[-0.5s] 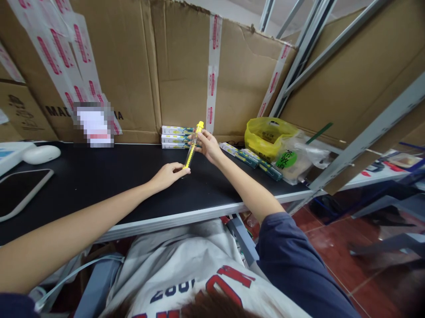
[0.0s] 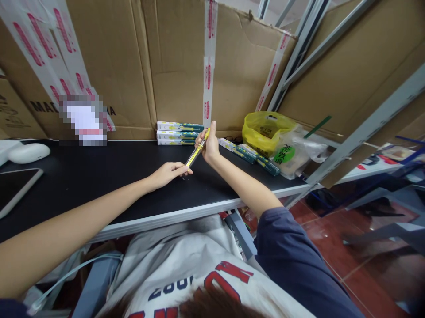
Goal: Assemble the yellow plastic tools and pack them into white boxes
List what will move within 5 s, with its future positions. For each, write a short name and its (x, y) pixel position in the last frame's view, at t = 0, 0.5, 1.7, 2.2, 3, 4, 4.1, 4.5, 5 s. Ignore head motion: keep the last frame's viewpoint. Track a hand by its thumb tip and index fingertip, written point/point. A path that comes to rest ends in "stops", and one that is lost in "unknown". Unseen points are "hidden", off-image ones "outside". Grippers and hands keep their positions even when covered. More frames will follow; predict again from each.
yellow plastic tube spring scale: (198, 149) (193, 140) (192, 137) (190, 138) (191, 138) (195, 137) (198, 136) (208, 135) (202, 132)
left hand: (190, 168)/(191, 174) (188, 163)/(187, 167) (187, 165)/(187, 169) (188, 164)/(188, 169) (187, 162)/(188, 169) (182, 161)/(175, 162) (180, 161)/(178, 162) (183, 172)/(182, 171) (189, 178)/(184, 184)
right hand: (217, 119)/(204, 135) (200, 123)/(186, 132) (192, 125)/(194, 129) (189, 127)/(192, 132) (190, 127)/(193, 132) (195, 125)/(199, 129) (200, 123)/(202, 128) (213, 119)/(213, 125) (204, 118)/(203, 125)

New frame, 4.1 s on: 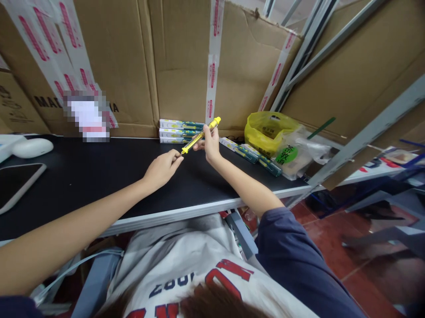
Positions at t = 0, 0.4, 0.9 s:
yellow plastic tube spring scale: (201, 135) (211, 134) (205, 131)
left hand: (183, 159)/(181, 160) (186, 170)/(184, 170) (191, 177)/(186, 183)
right hand: (203, 122)/(205, 127) (217, 118)/(216, 124) (207, 117)/(206, 124)

